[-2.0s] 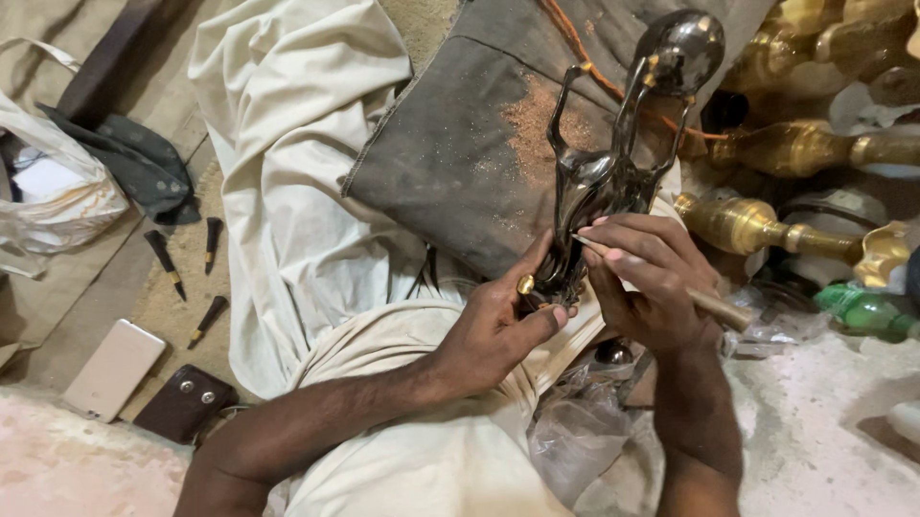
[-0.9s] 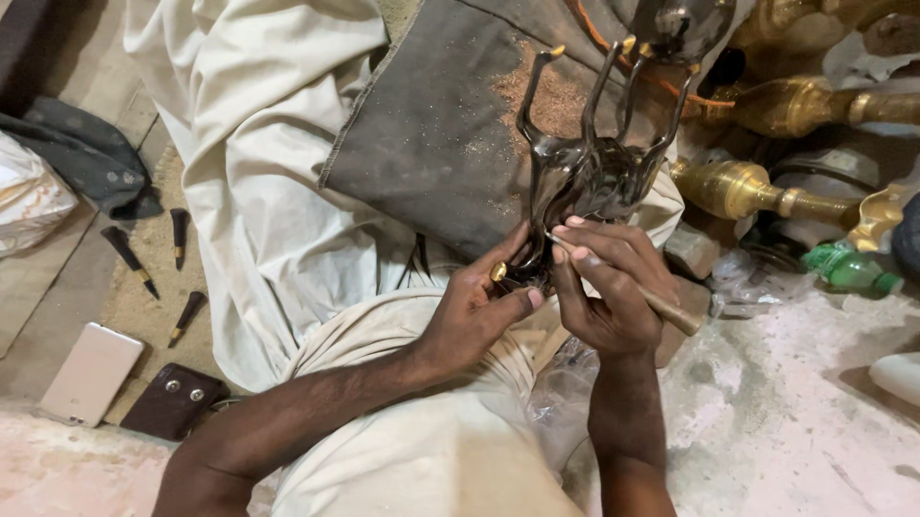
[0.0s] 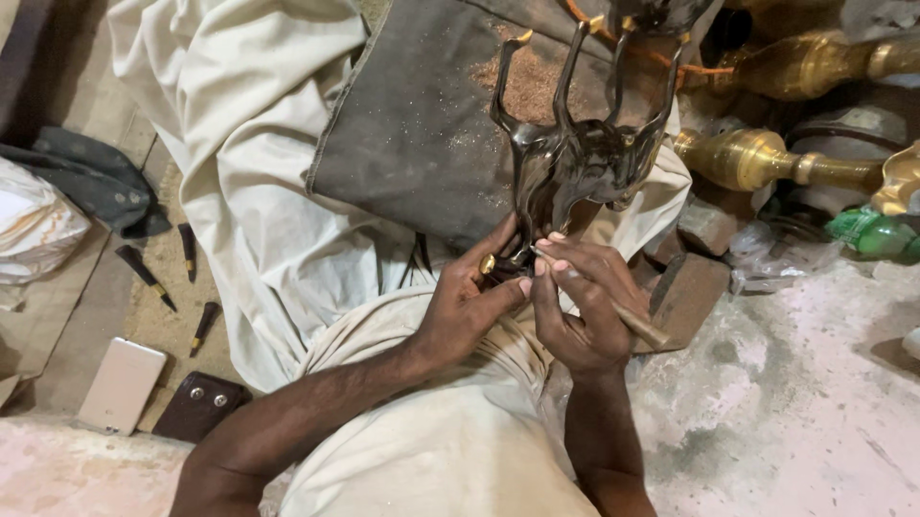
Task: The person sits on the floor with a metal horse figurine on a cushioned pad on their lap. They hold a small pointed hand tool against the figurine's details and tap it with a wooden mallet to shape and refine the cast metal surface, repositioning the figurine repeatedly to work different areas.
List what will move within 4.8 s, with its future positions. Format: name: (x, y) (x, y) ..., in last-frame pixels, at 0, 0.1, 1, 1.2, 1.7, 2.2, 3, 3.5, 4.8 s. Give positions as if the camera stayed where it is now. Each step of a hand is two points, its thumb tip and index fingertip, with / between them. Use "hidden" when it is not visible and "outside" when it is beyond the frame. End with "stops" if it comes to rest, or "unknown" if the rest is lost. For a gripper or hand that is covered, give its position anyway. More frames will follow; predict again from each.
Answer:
dark metal horse figurine: (575, 161) (577, 160) (571, 151) (570, 149) (569, 151) (571, 154) (569, 162) (565, 164) (555, 164)
small pointed chisel: (604, 297) (606, 287) (598, 241) (588, 235) (600, 246) (599, 250) (590, 280) (590, 283) (677, 225)
left hand: (526, 284)/(520, 215) (525, 283)/(517, 216) (520, 274)/(512, 209) (519, 273)/(509, 209) (518, 272)/(510, 209) (516, 275)/(509, 210) (511, 272)/(505, 210) (509, 270)/(501, 209) (512, 268)/(503, 245)
right hand: (538, 259)/(553, 260) (540, 255)/(559, 259) (554, 233)/(542, 214) (551, 231)/(535, 214) (533, 220)/(545, 226) (534, 225)/(547, 226) (532, 246)/(547, 249) (529, 254)/(543, 258) (658, 198)/(683, 209)

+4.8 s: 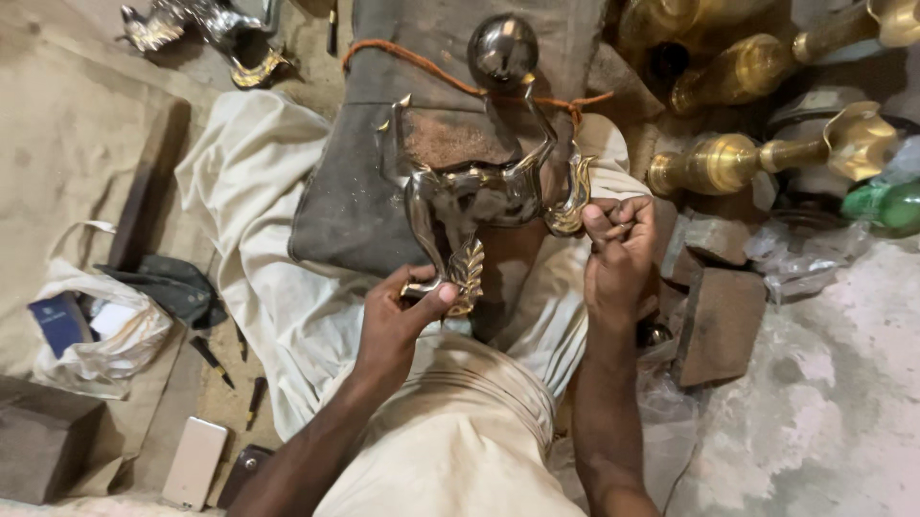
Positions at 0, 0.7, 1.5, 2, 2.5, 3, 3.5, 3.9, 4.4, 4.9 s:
dark metal horse figurine: (479, 198) (458, 151) (273, 466) (447, 385) (443, 363) stops
small pointed chisel: (621, 230) (644, 118) (414, 384) (521, 333) (564, 341) (524, 389) (521, 378) (516, 390) (513, 400) (514, 410)
left hand: (447, 289)/(449, 275) (401, 307)/(447, 296) outside outside outside outside/(407, 495) outside/(403, 503) outside/(402, 502) outside/(403, 502) outside/(399, 489)
right hand: (593, 209)/(623, 215) (616, 66)/(624, 95) (323, 372)/(382, 344) (472, 314)/(510, 312) (528, 345)/(552, 318) (482, 380)/(505, 374) (469, 368)/(494, 367) (463, 377)/(482, 372) (460, 390)/(474, 382) (457, 399)/(471, 389)

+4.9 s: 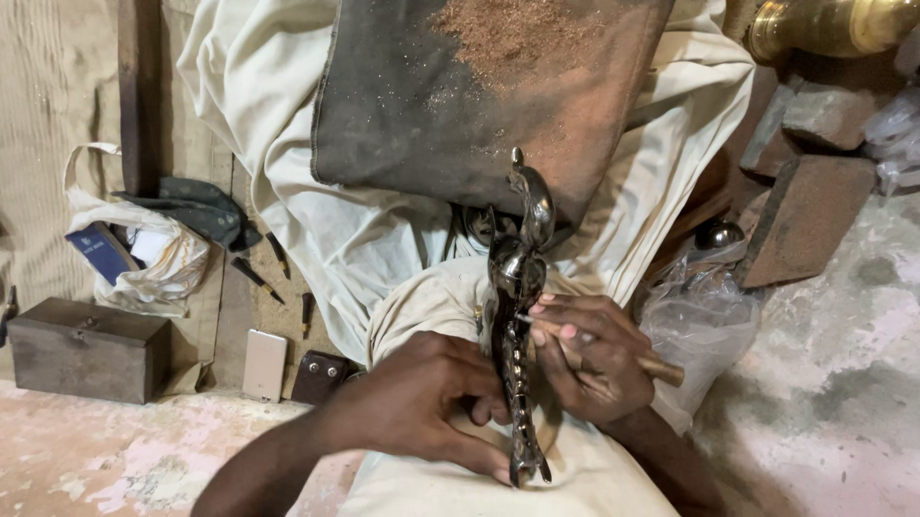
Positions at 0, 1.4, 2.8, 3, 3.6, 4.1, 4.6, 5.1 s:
small pointed chisel: (604, 346) (389, 171) (402, 193) (409, 186) (399, 182) (439, 176) (530, 223) (595, 245)
wooden bar mallet: hidden (872, 346) (704, 225) (692, 223) (729, 181) (731, 166) (781, 159) (785, 182)
left hand: (501, 481)/(486, 421) (439, 233)/(428, 181) (437, 246)/(429, 169) (448, 242)/(437, 169) (445, 244)/(434, 171) (465, 241)/(463, 174) (523, 265)/(541, 182) (535, 258)/(611, 224)
right hand: (536, 330)/(558, 326) (822, 311)/(816, 296) (677, 218)/(673, 235) (663, 211)/(680, 233) (700, 184)/(717, 187) (696, 187)/(739, 170) (731, 200)/(750, 178) (753, 193)/(805, 166)

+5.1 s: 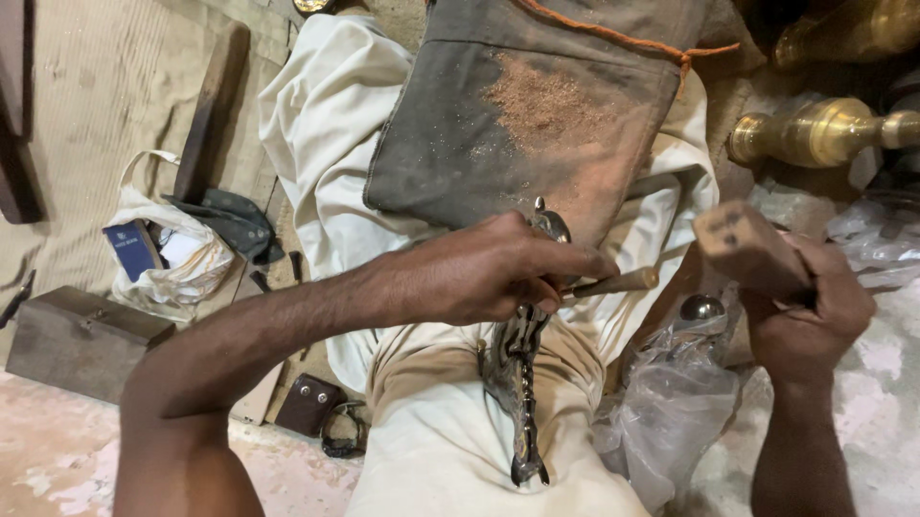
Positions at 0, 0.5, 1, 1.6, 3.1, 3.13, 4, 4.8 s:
small pointed chisel: (601, 286) (593, 263) (515, 248) (525, 250) (609, 336) (609, 334) (485, 281) (578, 292)
wooden bar mallet: (762, 258) (777, 226) (694, 72) (659, 158) (852, 363) (854, 363) (595, 190) (853, 225)
left hand: (547, 293)/(616, 268) (542, 274)/(601, 255) (521, 284)/(521, 226) (539, 293)/(539, 235) (539, 316)/(617, 321) (540, 312)/(614, 319) (508, 311)/(495, 295) (515, 319)/(579, 268)
right hand: (735, 266)/(778, 246) (757, 215)/(786, 186) (766, 168)/(722, 96) (763, 168)/(720, 101) (758, 338)/(774, 325) (762, 335)/(776, 320) (729, 204)/(674, 134) (753, 275)/(771, 246)

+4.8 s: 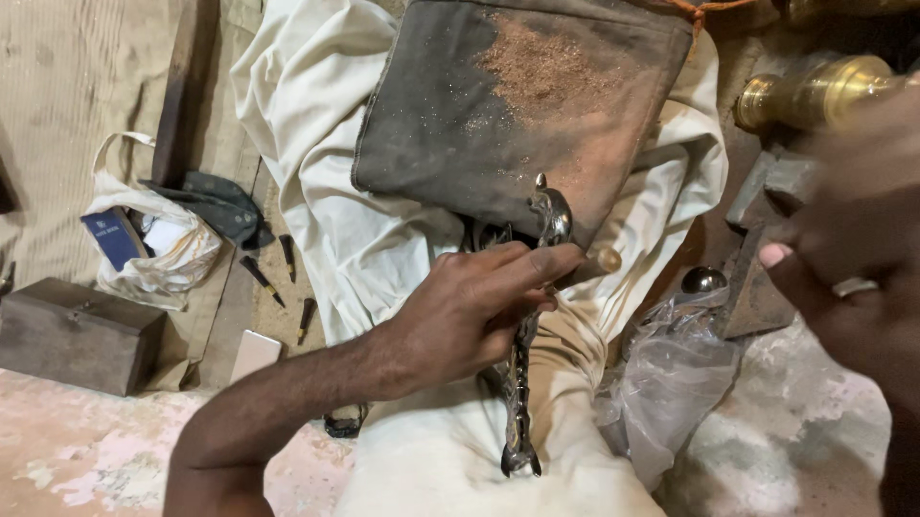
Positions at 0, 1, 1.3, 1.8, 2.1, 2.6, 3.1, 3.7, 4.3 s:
small pointed chisel: (578, 273) (599, 342) (602, 341) (532, 285) (498, 272) (481, 264) (576, 293) (607, 309) (589, 336)
wooden bar mallet: (870, 194) (767, 350) (793, 354) (773, 222) (628, 192) (608, 171) (687, 207) (877, 302) (758, 314)
left hand: (512, 303)/(579, 248) (543, 310)/(623, 331) (523, 313)/(610, 328) (513, 303)/(548, 272) (504, 302)/(505, 274) (507, 298)/(496, 261) (529, 315)/(585, 276) (533, 310)/(615, 283) (507, 321)/(593, 324)
right hand: (760, 248)/(781, 217) (803, 287)/(839, 283) (821, 266)/(836, 270) (789, 235)/(763, 188) (795, 215)/(725, 130) (765, 180)/(695, 104) (778, 228)/(777, 149) (803, 248)/(826, 244) (788, 271)/(840, 235)

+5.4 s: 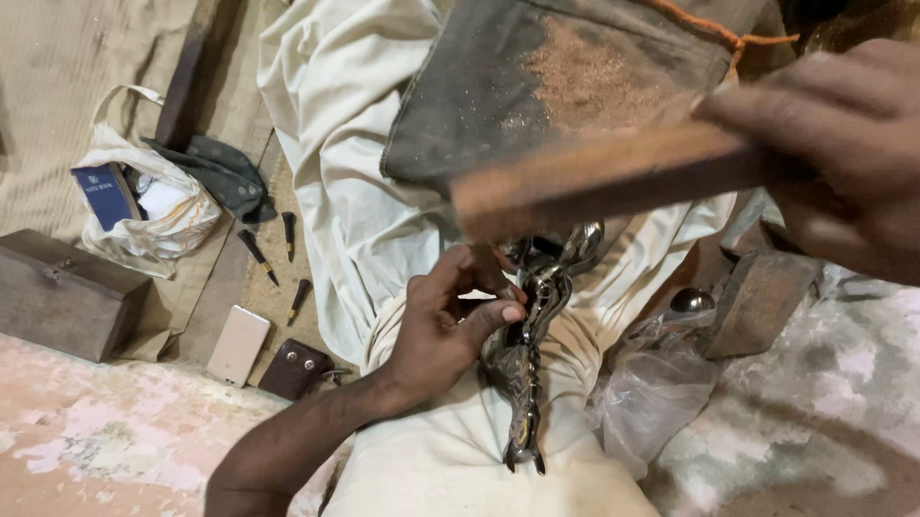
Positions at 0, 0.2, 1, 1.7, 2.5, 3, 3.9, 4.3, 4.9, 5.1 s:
small pointed chisel: (497, 267) (505, 264) (571, 258) (603, 245) (592, 254) (597, 260) (559, 227) (557, 239) (533, 254) (520, 276)
wooden bar mallet: (632, 172) (644, 179) (783, 186) (734, 188) (806, 165) (770, 171) (756, 234) (716, 160) (650, 119) (623, 167)
left hand: (522, 307)/(505, 269) (527, 312)/(515, 267) (579, 294)/(582, 225) (557, 288)/(612, 209) (561, 301)/(593, 237) (556, 300)/(586, 258) (564, 285)/(565, 229) (556, 283)/(573, 206) (555, 286)/(546, 238) (549, 295)/(534, 274)
right hand: (777, 177)/(711, 97) (783, 188)/(719, 113) (801, 228)/(856, 167) (824, 227)/(819, 159) (733, 230)/(763, 199) (715, 235)/(744, 198) (742, 260)/(786, 231) (779, 217)/(774, 160) (803, 185)/(766, 103) (802, 215)/(771, 136)

